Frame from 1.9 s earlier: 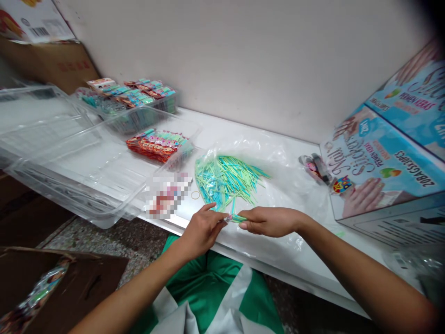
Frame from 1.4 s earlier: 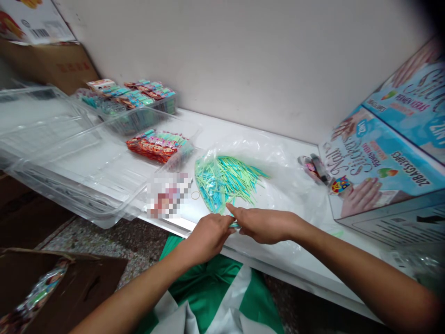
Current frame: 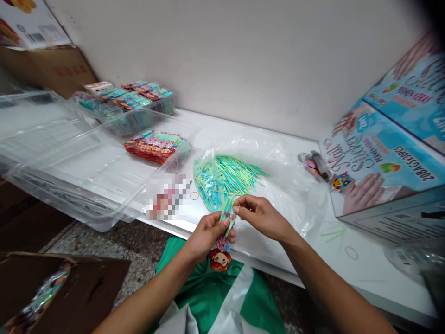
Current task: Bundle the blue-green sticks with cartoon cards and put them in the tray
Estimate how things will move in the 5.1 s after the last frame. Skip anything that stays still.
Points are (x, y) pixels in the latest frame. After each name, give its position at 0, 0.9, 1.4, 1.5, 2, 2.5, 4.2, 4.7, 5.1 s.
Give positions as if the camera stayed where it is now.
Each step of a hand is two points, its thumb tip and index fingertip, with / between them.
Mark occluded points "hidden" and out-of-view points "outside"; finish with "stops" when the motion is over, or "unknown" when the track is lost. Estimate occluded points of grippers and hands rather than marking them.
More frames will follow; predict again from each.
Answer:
red-haired cartoon card packet: (168, 198) (168, 198) (168, 198) (168, 198) (168, 198) (168, 198) (168, 198) (173, 189) (174, 189)
left hand: (232, 219)/(233, 225) (232, 221)/(234, 228) (233, 221)/(235, 227) (233, 221)/(235, 228) (232, 224)/(236, 230) (227, 215)/(231, 218) (155, 112)/(144, 112) (185, 194)/(180, 186) (182, 190)/(182, 192)
right hand: (236, 210)/(234, 212) (235, 208)/(234, 213) (238, 211)/(237, 216) (237, 208)/(233, 210) (237, 208)/(237, 214) (235, 213)/(233, 202) (262, 192)/(261, 182) (251, 204)/(246, 199) (250, 210)/(245, 206)

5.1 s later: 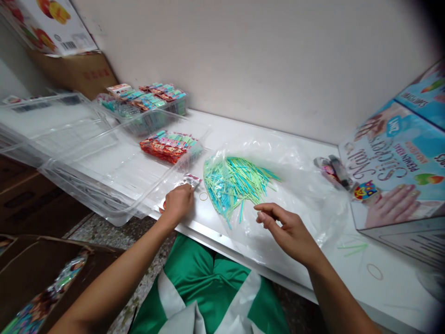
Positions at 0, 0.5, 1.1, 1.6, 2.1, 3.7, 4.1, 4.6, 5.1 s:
red-haired cartoon card packet: (184, 189) (221, 223) (218, 233) (216, 238) (226, 235) (230, 231) (228, 223) (234, 220) (223, 253)
small bunch of blue-green sticks: hidden hidden hidden hidden (284, 187) (252, 204) (247, 218) (238, 218) (239, 225)
left hand: (192, 190)/(192, 192) (222, 199)/(227, 202) (225, 212)/(224, 214) (224, 213)/(226, 217) (231, 214)/(233, 214) (242, 222)/(239, 222) (237, 225)/(239, 222) (239, 227)/(237, 227) (246, 232)/(247, 232)
right hand: (262, 217)/(256, 211) (228, 215)/(229, 222) (266, 173)/(269, 172) (260, 184)/(263, 185) (280, 189)/(277, 189) (254, 215)/(250, 211) (254, 229)/(241, 211) (254, 224)/(228, 203) (247, 221)/(226, 194)

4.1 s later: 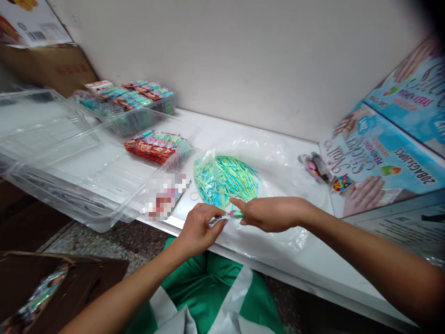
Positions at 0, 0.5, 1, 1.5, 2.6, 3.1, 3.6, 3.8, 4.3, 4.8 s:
red-haired cartoon card packet: (218, 220) (225, 216) (215, 249) (219, 241) (223, 243) (222, 246) (223, 248) (224, 247) (225, 249) (229, 245)
small bunch of blue-green sticks: (237, 214) (229, 215) (229, 222) (224, 208) (228, 214) (229, 216) (231, 220) (232, 220) stops
left hand: (227, 221)/(229, 219) (229, 224)/(228, 224) (236, 228)/(237, 227) (228, 216)/(231, 221) (230, 219)/(232, 225) (232, 221)/(234, 227) (232, 224)/(234, 230) (233, 223)/(235, 230) (235, 226)/(236, 233) (237, 226)/(237, 231)
right hand: (244, 224)/(231, 208) (244, 220)/(219, 200) (237, 218)/(216, 192) (229, 195)/(225, 195) (236, 211)/(235, 210) (237, 210)/(238, 215) (236, 208)/(235, 212) (239, 212)/(239, 216) (239, 209)/(239, 212) (235, 204)/(232, 209)

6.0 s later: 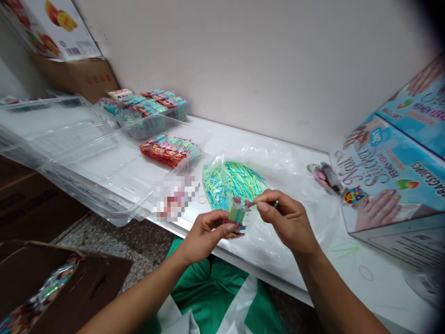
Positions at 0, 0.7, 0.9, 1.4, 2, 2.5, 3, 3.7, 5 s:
red-haired cartoon card packet: (177, 199) (177, 199) (177, 199) (179, 198) (186, 191) (199, 221) (201, 226) (204, 226) (221, 234)
single green stick: (276, 204) (282, 202) (272, 193) (285, 211) (278, 198) hidden hidden hidden hidden
left hand: (233, 226)/(237, 221) (159, 120)/(150, 121) (171, 131)/(171, 132) (191, 192)/(192, 189) (187, 182)/(188, 180) (199, 198)/(199, 200) (202, 202)/(203, 203) (206, 201)/(206, 203) (231, 213)/(229, 214)
right hand: (259, 206)/(257, 206) (276, 192)/(268, 189) (268, 193)/(258, 191) (276, 212)/(269, 212) (270, 198)/(273, 207) (257, 198)/(259, 200) (260, 192)/(264, 196) (269, 192)/(267, 193) (253, 199)/(249, 201)

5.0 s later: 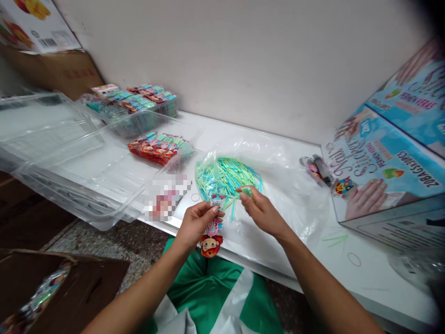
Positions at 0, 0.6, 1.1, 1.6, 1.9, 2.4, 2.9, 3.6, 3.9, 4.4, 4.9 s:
red-haired cartoon card packet: (212, 232) (210, 234) (214, 218) (225, 222) (220, 235) (210, 261) (213, 266) (214, 263) (214, 262) (215, 265) (214, 266)
small bunch of blue-green sticks: (245, 192) (235, 205) (229, 214) (228, 222) (229, 224) (223, 216) (226, 219) (227, 221) (230, 220) (230, 223) (231, 225)
left hand: (222, 210)/(220, 210) (225, 216)/(225, 216) (221, 220)/(224, 219) (227, 229)/(227, 229) (229, 230)/(229, 236) (227, 220)/(229, 226) (230, 223)/(231, 230) (230, 221)/(231, 228) (229, 221)/(232, 226) (231, 223)/(233, 229) (233, 226)/(235, 230)
right hand: (244, 195)/(240, 197) (234, 210)/(228, 213) (230, 228)/(221, 210) (234, 233)/(218, 202) (230, 211)/(217, 191) (229, 212)/(229, 216) (233, 215)/(233, 218) (234, 212)/(231, 212) (238, 217)/(239, 221) (237, 215)/(237, 220) (234, 215)/(232, 219)

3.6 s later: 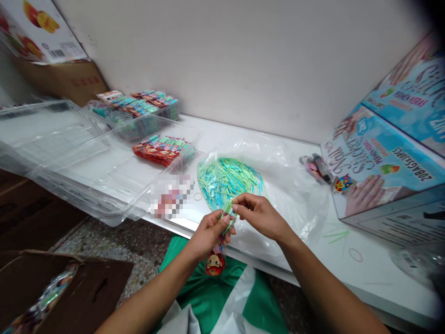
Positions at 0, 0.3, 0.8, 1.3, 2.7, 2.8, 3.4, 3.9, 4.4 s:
red-haired cartoon card packet: (217, 255) (217, 255) (218, 257) (217, 258) (215, 258) (215, 257) (213, 247) (217, 240) (224, 223)
single green stick: hidden hidden hidden hidden hidden hidden hidden (259, 193) (258, 208)
left hand: (231, 216)/(232, 223) (231, 216)/(233, 221) (232, 217)/(234, 223) (234, 220)/(236, 225) (232, 221)/(237, 227) (234, 223)/(237, 230) (231, 218)/(231, 226) (227, 214)/(229, 216) (227, 217)/(226, 197)
right hand: (234, 207)/(232, 208) (238, 212)/(240, 216) (238, 210)/(238, 215) (235, 210)/(233, 214) (238, 211)/(234, 211) (238, 208)/(233, 210) (238, 204)/(233, 199) (267, 183)/(265, 186) (240, 207)/(238, 208)

